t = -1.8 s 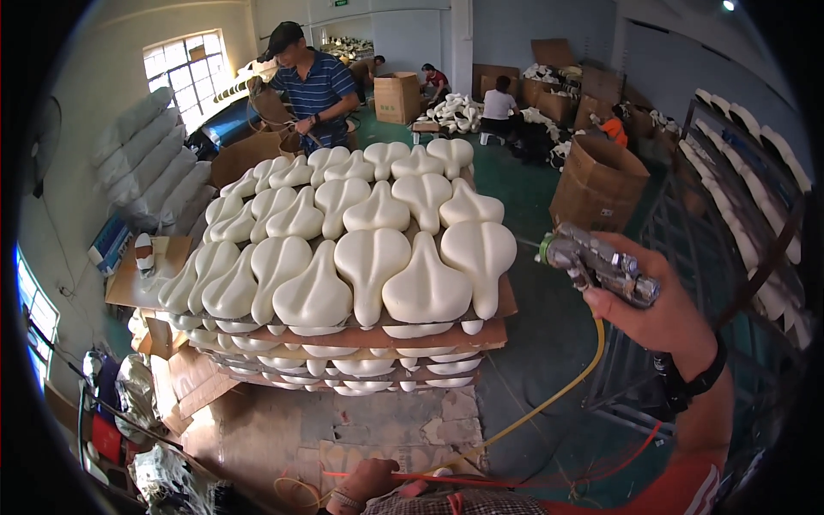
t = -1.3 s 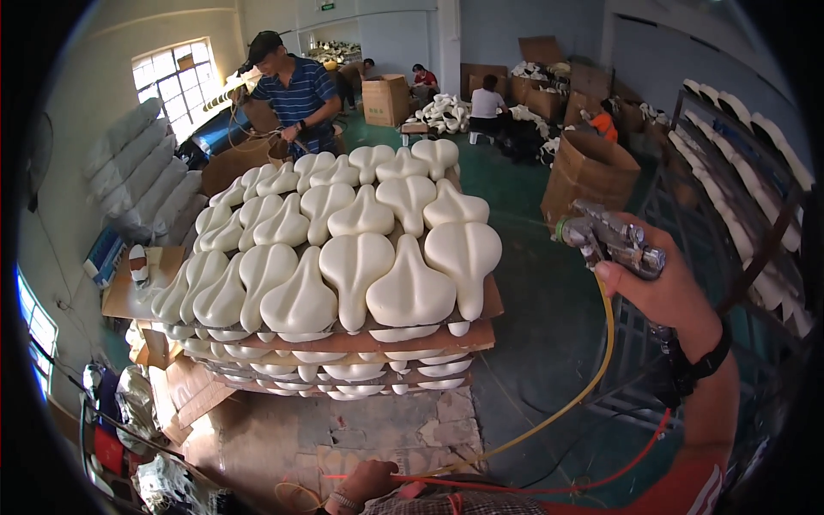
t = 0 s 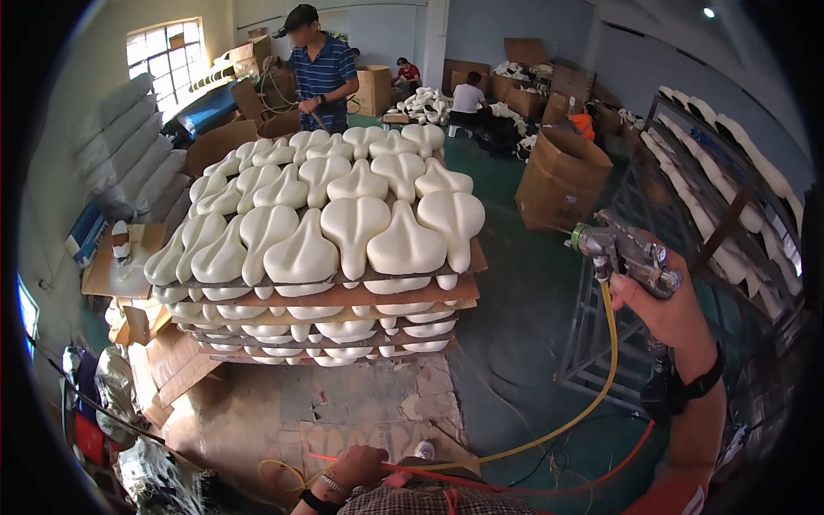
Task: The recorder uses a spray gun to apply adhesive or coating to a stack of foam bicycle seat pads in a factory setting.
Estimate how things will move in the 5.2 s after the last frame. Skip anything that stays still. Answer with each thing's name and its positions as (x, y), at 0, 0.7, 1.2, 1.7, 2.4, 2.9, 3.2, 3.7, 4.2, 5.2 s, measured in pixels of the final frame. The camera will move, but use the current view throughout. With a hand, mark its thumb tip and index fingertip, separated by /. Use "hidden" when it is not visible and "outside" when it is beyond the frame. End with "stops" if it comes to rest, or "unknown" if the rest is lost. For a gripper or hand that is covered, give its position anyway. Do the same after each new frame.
metal spray gun: (623, 254) (642, 300) (565, 318) (569, 314) (581, 285) (559, 280) (568, 304) (602, 366) (532, 488) outside
yellow and orange hoses: (431, 470) (412, 513) outside (412, 503) (426, 449) (425, 308) (464, 334) (478, 359) (409, 435) (358, 501)
board of white foam seat pads: (322, 203) (322, 203) (322, 203) (322, 203) (322, 203) (337, 206) (337, 205) (328, 204) (330, 196) (337, 259)
left hand: (392, 470)/(382, 462) outside/(375, 508) outside (378, 509)/(370, 497) (385, 444)/(378, 429) (301, 294)/(308, 290) (287, 284)/(299, 282) (286, 276)/(295, 279) (325, 272)/(331, 270) (433, 342)/(448, 343)
right hand: (614, 290)/(610, 249) (636, 329)/(632, 320) (560, 352)/(559, 325) (562, 345)/(565, 293) (581, 313)/(572, 269) (551, 288)/(555, 273) (554, 312)/(559, 300) (590, 368)/(590, 368) (522, 487)/(525, 485) outside

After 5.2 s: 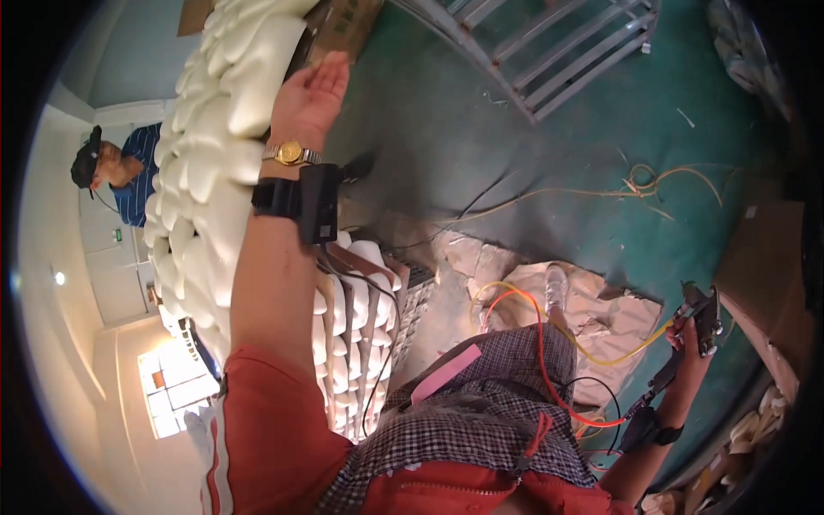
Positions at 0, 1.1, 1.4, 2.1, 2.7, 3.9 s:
metal spray gun: (699, 317) hidden (164, 398) (143, 316) (138, 332) (146, 386)
yellow and orange hoses: (541, 322) (422, 421) (390, 442) (345, 424) (324, 428) (320, 471)
board of white foam seat pads: (212, 167) (99, 247) stops
left hand: (301, 74)/(312, 60) (386, 436)/(406, 438) (357, 450)/(373, 453) (321, 424)/(335, 429) (313, 438)/(320, 430) (314, 477)/(316, 464)

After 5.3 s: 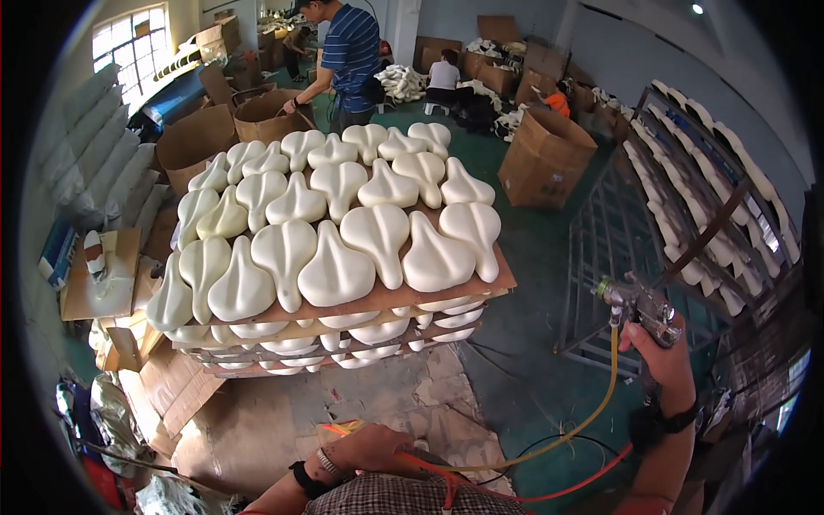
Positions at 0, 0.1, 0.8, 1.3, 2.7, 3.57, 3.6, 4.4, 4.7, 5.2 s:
metal spray gun: (639, 306) (630, 316) (496, 187) (456, 194) (622, 386) (609, 416) (611, 413) (513, 345) (567, 335) (517, 294)
yellow and orange hoses: (448, 473) (437, 469) (357, 450) (345, 444) (421, 511) outside (372, 514) (345, 501) (371, 514) (356, 504)
left hand: (421, 471)/(405, 451) (408, 470)/(394, 450) (322, 445)/(327, 428) (313, 438)/(319, 424) (398, 507)/(386, 491) (341, 508)/(338, 489) (336, 507)/(334, 487) (309, 493)/(310, 475) (337, 507)/(334, 491) (320, 503)/(319, 488)
right hand: (630, 328)/(628, 297) (622, 336)/(619, 304) (482, 215)/(488, 187) (438, 223)/(447, 188) (613, 411)/(616, 370) (596, 450)/(606, 397) (592, 446)/(602, 392) (500, 384)/(506, 323) (553, 369)/(554, 315) (505, 324)/(502, 276)

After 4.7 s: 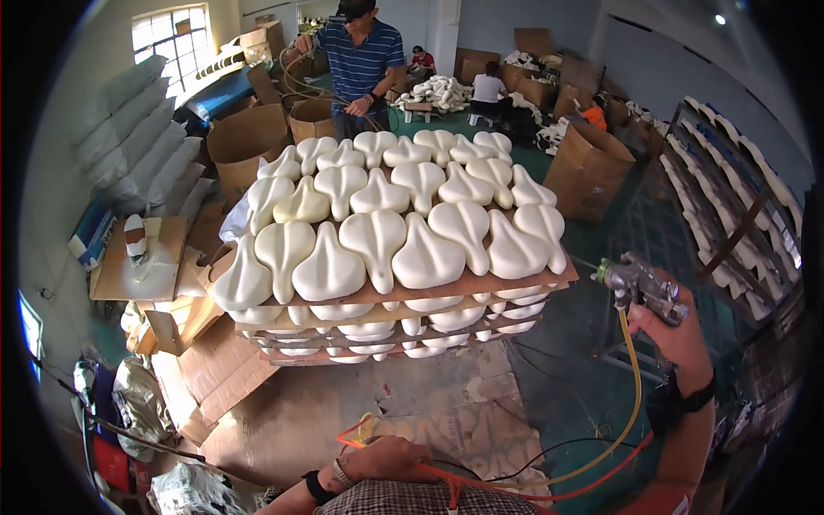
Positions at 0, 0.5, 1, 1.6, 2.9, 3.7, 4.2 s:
metal spray gun: (641, 287) (608, 262) (525, 182) (501, 192) (616, 382) (540, 291) (443, 227)
yellow and orange hoses: (463, 482) (451, 472) (380, 438) (369, 452) outside (384, 509) (343, 479)
left hand: (432, 477)/(427, 463) (416, 474)/(414, 461) (350, 436)/(353, 424) (339, 448)/(346, 436) outside/(374, 505) (346, 502)/(346, 486) (310, 475)/(312, 461)
right hand: (635, 310)/(632, 276) (602, 283)/(597, 251) (514, 208)/(517, 183) (488, 215)/(493, 188) (597, 417)/(605, 366) (520, 327)/(523, 279) (430, 247)/(438, 208)

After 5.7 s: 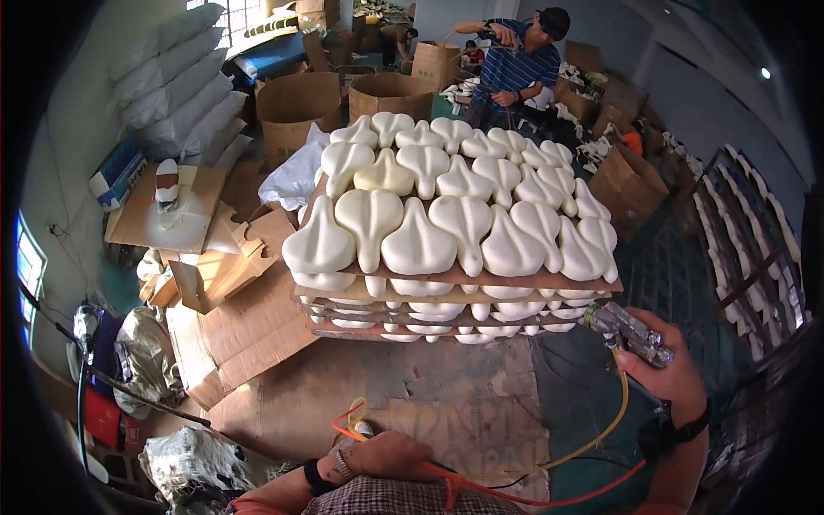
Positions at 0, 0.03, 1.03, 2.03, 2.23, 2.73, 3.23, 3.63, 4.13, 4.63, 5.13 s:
metal spray gun: (628, 332) (630, 325) (618, 268) (541, 169) (545, 209) (561, 280) (607, 328) (595, 351) (528, 207) (513, 173) (564, 254)
yellow and orange hoses: (470, 483) (469, 483) (452, 462) (411, 436) (407, 434) (428, 455) (460, 481) (456, 481) (406, 444) (400, 445) (302, 434)
left hand: (434, 474)/(423, 463) (434, 474)/(423, 463) (411, 455)/(404, 443) (375, 434)/(379, 422) (374, 434)/(377, 423) (397, 451)/(397, 440) (426, 478)/(419, 462) (423, 479)/(420, 462) (372, 444)/(372, 431) (361, 444)/(360, 429) (399, 465)/(386, 451)
right hand: (620, 352)/(620, 312) (620, 352)/(619, 313) (608, 293)/(608, 252) (528, 189)/(532, 166) (535, 228)/(541, 197) (558, 309)/(553, 262) (604, 350)/(605, 303) (595, 376)/(589, 327) (516, 238)/(520, 193) (499, 201)/(509, 165) (570, 281)/(572, 238)

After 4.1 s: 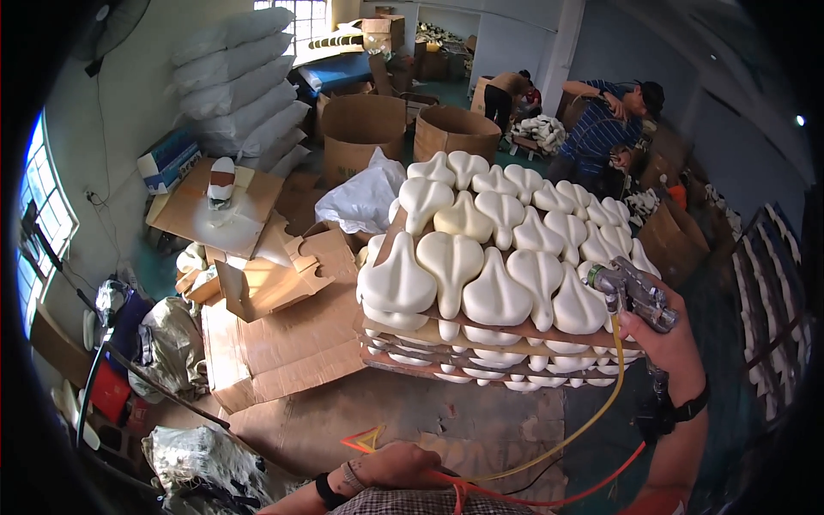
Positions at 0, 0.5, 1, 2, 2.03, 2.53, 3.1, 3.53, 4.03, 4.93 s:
metal spray gun: (633, 292) (626, 260) (645, 328) (645, 352) (641, 352) (578, 231) (535, 188) (545, 198) (532, 314) (555, 343)
yellow and orange hoses: (474, 483) (467, 483) (367, 466) outside outside (459, 500) (434, 475) (434, 474) (429, 476) (459, 482)
left hand: (442, 481)/(441, 468) (431, 480)/(427, 466) (464, 501)/(450, 487) outside/(446, 509) outside/(446, 509) (429, 504)/(417, 493) (403, 478)/(395, 465) (399, 474)/(397, 458) (400, 478)/(395, 461) (431, 481)/(427, 467)
right hand: (623, 318)/(627, 277) (614, 285)/(620, 250) (646, 352)/(653, 314) (636, 385)/(639, 341) (632, 390)/(633, 346) (570, 265)/(572, 229) (523, 211)/(527, 183) (532, 228)/(537, 200) (525, 335)/(523, 287) (552, 372)/(546, 319)

